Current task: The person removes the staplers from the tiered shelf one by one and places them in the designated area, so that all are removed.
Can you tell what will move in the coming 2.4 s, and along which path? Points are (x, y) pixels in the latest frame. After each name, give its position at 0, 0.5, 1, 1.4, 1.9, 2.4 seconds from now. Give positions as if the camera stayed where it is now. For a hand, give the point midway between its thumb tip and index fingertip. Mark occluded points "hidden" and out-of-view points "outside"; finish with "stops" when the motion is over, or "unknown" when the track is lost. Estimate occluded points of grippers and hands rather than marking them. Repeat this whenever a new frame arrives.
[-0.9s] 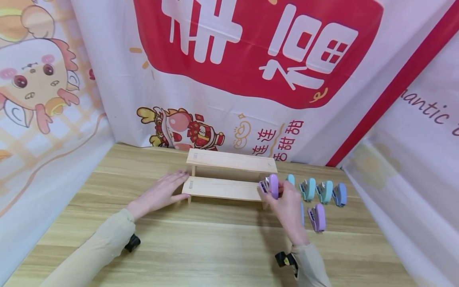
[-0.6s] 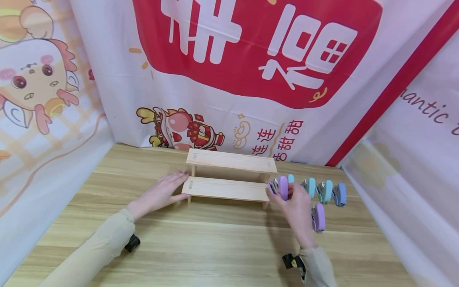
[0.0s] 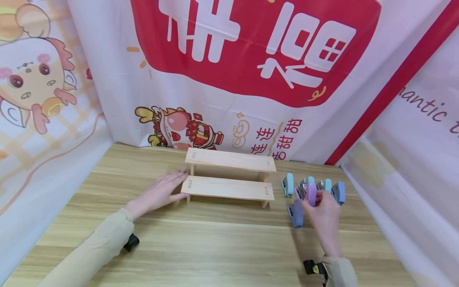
purple mini stapler: (308, 193) (327, 199) (341, 206) (342, 210) (339, 214) (338, 214)
right hand: (305, 197) (323, 203) (335, 211) (337, 216) (335, 219) (334, 219)

